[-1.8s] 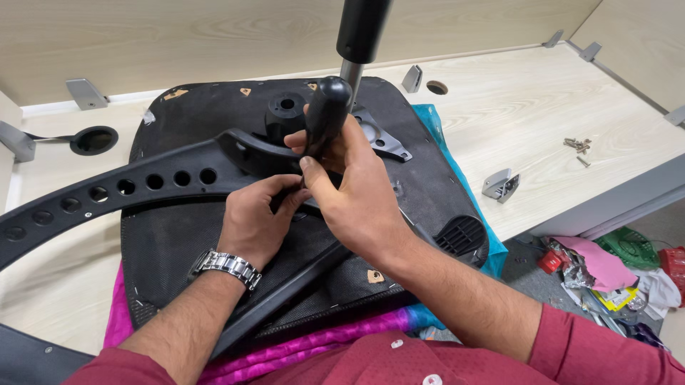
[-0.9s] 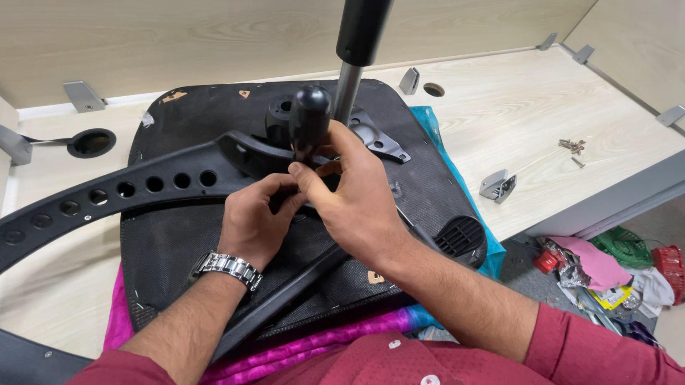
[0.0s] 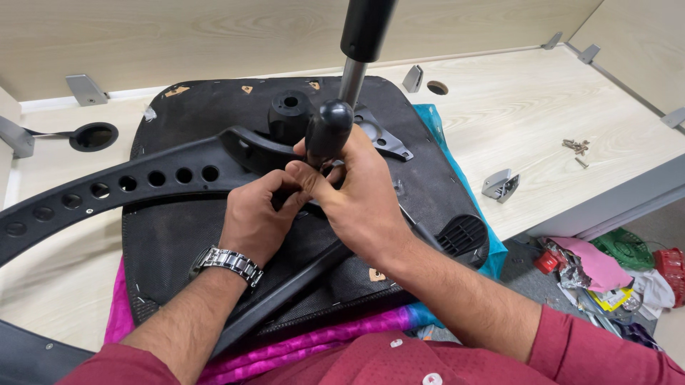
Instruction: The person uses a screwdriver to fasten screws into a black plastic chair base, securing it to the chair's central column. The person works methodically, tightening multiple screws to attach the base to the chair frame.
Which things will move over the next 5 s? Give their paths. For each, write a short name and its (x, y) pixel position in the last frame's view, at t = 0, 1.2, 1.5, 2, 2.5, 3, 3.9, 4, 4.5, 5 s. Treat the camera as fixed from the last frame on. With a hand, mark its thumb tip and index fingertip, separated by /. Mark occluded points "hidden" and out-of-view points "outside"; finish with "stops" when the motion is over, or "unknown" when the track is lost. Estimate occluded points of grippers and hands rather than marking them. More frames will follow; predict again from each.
black-handled screwdriver: (326, 136) (316, 118) (327, 140) (331, 136) (337, 144) (336, 137) (323, 122) (325, 133) (332, 129) (326, 123)
right hand: (287, 169)/(302, 149) (298, 158)/(299, 133) (287, 173)/(296, 146) (294, 169)/(305, 144) (287, 171)/(301, 138) (292, 168)/(307, 133) (299, 160)/(307, 120) (289, 165)/(306, 138) (294, 157)/(310, 124) (296, 160)/(308, 129)

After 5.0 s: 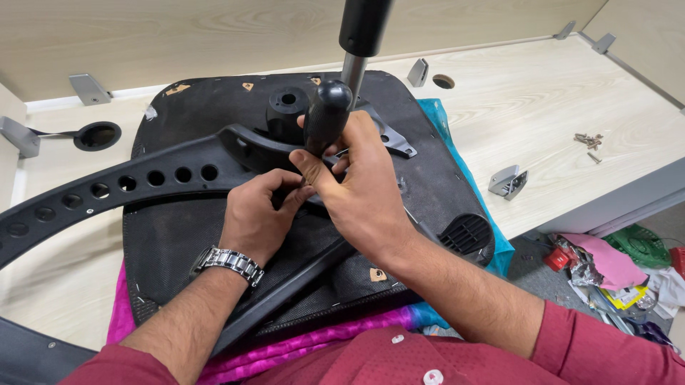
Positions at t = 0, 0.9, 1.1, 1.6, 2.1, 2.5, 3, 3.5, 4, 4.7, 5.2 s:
black-handled screwdriver: (325, 120) (329, 122) (329, 128) (321, 131) (305, 118) (306, 110) (314, 107) (317, 113) (314, 112) (313, 121) (315, 107)
right hand: (295, 158)/(308, 126) (290, 157)/(311, 104) (288, 162)/(309, 122) (279, 166)/(295, 144) (282, 158)/(301, 129) (302, 149)/(303, 124) (296, 153)/(302, 129) (297, 158)/(302, 131) (290, 154)/(303, 132) (292, 162)/(300, 129) (302, 148)/(308, 114)

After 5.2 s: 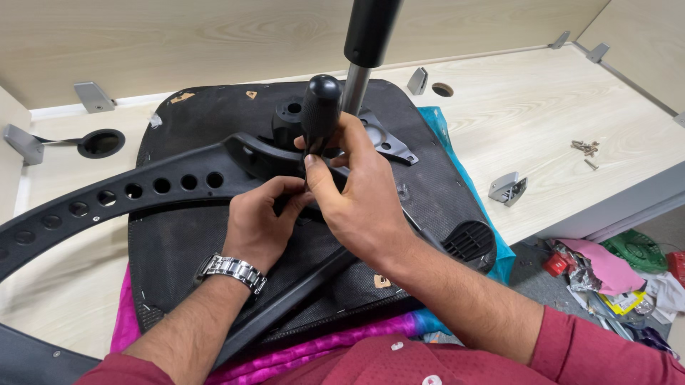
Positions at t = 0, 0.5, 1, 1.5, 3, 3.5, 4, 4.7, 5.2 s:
black-handled screwdriver: (319, 117) (317, 117) (313, 117) (315, 121) (385, 126) (386, 141) (388, 144) (388, 143) (384, 137)
left hand: (311, 198)/(304, 186) (310, 198)/(306, 186) (311, 200)/(303, 184) (310, 199)/(307, 186) (311, 207)/(305, 183) (299, 204)/(297, 199) stops
right hand: (306, 157)/(312, 123) (305, 161)/(307, 124) (304, 161)/(306, 121) (305, 163)/(307, 133) (359, 148)/(377, 116) (363, 160)/(378, 138) (363, 160)/(378, 138) (360, 162)/(377, 134) (353, 161)/(373, 124)

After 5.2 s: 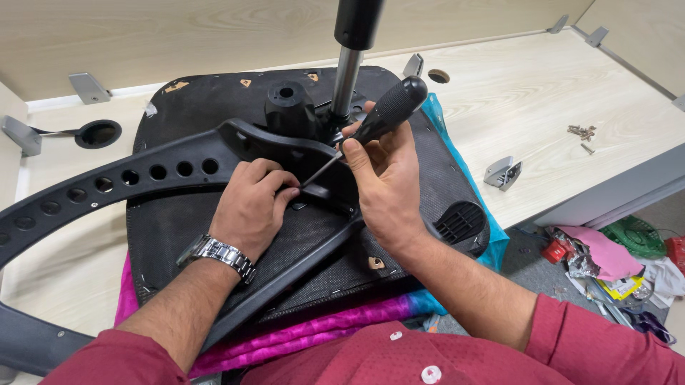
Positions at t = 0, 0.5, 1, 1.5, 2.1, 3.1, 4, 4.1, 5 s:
black-handled screwdriver: (378, 120) (360, 123) (337, 123) (311, 132) (316, 121) (332, 119) (339, 127) (358, 121) (378, 144)
right hand: (347, 144)/(367, 106) (329, 152)/(349, 109) (312, 158)/(327, 106) (299, 168)/(305, 120) (298, 155)/(309, 116) (299, 148)/(318, 103) (308, 157)/(320, 110) (323, 145)/(339, 97) (351, 153)/(367, 126)

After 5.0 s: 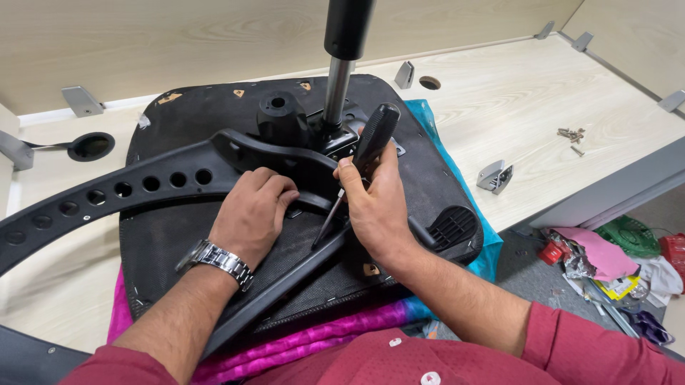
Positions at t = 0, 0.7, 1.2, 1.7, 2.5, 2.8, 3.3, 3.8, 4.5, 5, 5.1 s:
black-handled screwdriver: (368, 150) (363, 153) (410, 127) (408, 134) (385, 140) (388, 138) (394, 145) (385, 136) (368, 131) (366, 140) (360, 137)
left hand: (295, 193)/(293, 191) (258, 215)/(259, 210) (284, 206)/(282, 199) (325, 208)/(325, 201) (350, 207)/(353, 194) (352, 201)/(356, 192) (354, 203)/(356, 197) (354, 206)/(358, 200) (354, 203)/(359, 197) (355, 210)/(357, 202) (355, 204)/(361, 193)
right hand: (342, 159)/(357, 132) (341, 164)/(357, 143) (386, 134)/(399, 110) (382, 148)/(404, 114) (354, 174)/(371, 119) (352, 170)/(367, 138) (362, 181)/(380, 118) (357, 175)/(364, 133) (350, 176)/(357, 151) (341, 188)/(351, 148) (346, 178)/(354, 143)

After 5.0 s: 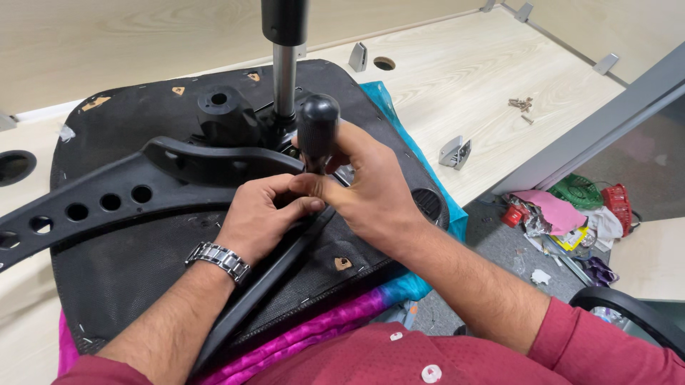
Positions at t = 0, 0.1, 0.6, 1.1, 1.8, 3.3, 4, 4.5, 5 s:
black-handled screwdriver: (317, 132) (310, 129) (326, 121) (337, 122) (339, 126) (330, 120) (322, 121) (338, 117) (346, 117)
right hand: (297, 184)/(302, 141) (301, 174)/(304, 135) (306, 165)/(311, 143) (310, 159)/(314, 134) (305, 167)/(311, 128) (310, 162)/(306, 113) (307, 167)/(304, 125) (316, 163)/(313, 121) (318, 165)/(323, 124)

